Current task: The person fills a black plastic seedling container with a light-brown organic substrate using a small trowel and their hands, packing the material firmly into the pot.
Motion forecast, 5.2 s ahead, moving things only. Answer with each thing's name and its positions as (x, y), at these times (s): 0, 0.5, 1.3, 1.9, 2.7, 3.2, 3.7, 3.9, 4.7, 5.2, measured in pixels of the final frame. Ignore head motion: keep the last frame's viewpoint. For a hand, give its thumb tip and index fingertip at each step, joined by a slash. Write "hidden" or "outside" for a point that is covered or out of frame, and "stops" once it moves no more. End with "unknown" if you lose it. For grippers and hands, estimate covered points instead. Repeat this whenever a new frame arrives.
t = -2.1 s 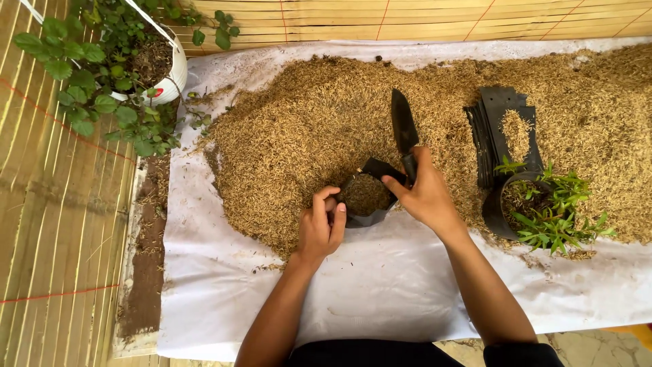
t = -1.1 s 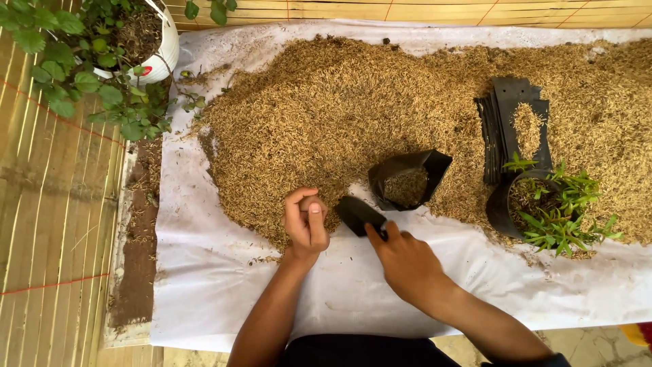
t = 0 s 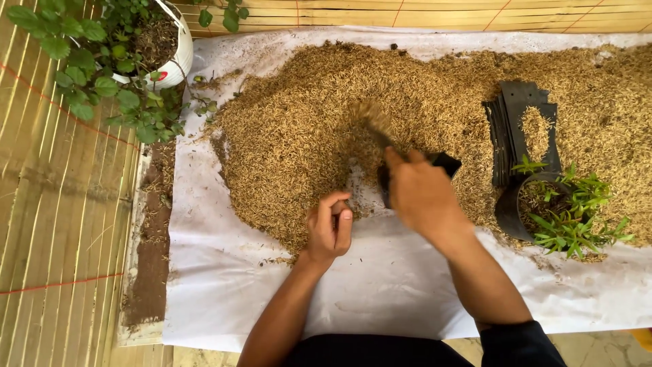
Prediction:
small black trowel: (381, 136) (449, 131) (424, 193) (443, 185) (445, 167) (432, 167) (416, 148) (407, 165) (417, 159) (424, 157)
black plastic seedling bag: (416, 179) (411, 180) (388, 208) (385, 206) (385, 181) (382, 182) (372, 188) (370, 190) (376, 190) (378, 186)
left hand: (347, 209)/(351, 197) (383, 216)/(392, 206) (372, 221)/(369, 218) (365, 203)/(364, 203) (380, 191)/(372, 161) (387, 204)/(381, 194) (355, 194)/(364, 192) (353, 194)/(361, 193) (358, 196)/(367, 196) (358, 198)/(367, 198)
right hand: (398, 186)/(388, 161) (445, 171)/(455, 147) (438, 206)/(430, 199) (463, 203)/(454, 196) (452, 185)/(446, 172) (465, 184)/(454, 178) (373, 174)/(373, 155) (373, 189)/(366, 161) (415, 162)/(418, 168) (413, 157)/(423, 173)

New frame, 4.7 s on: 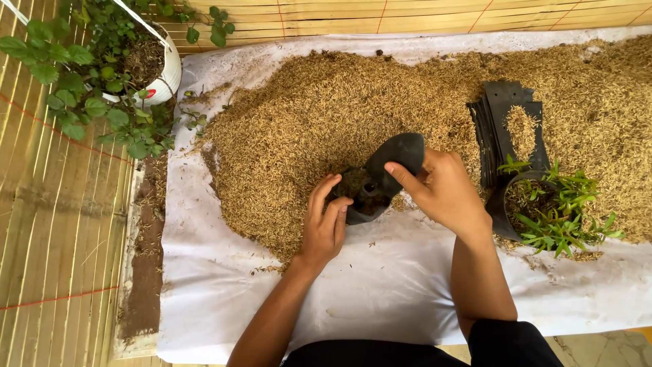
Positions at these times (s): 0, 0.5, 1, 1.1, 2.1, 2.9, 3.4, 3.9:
small black trowel: (393, 164) (397, 162) (377, 163) (373, 163) (400, 156) (372, 154) (405, 154) (384, 159)
left hand: (341, 203)/(351, 202) (342, 204)/(351, 204) (340, 205)/(350, 204) (341, 205)/(351, 205) (344, 207)/(354, 204) (341, 207)/(349, 207) (355, 212)/(359, 203) (348, 208)/(355, 205)
right hand: (392, 167)/(395, 173) (387, 162)/(397, 178) (369, 162)/(383, 179) (366, 158)/(377, 174) (392, 160)/(406, 176) (365, 154)/(371, 170) (399, 152)/(407, 170) (376, 158)/(387, 178)

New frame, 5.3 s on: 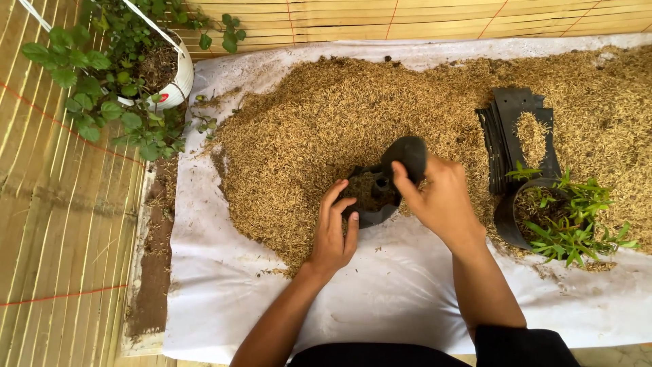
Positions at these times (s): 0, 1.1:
small black trowel: (401, 162) (417, 190)
right hand: (392, 165)/(405, 183) (419, 212)/(412, 196)

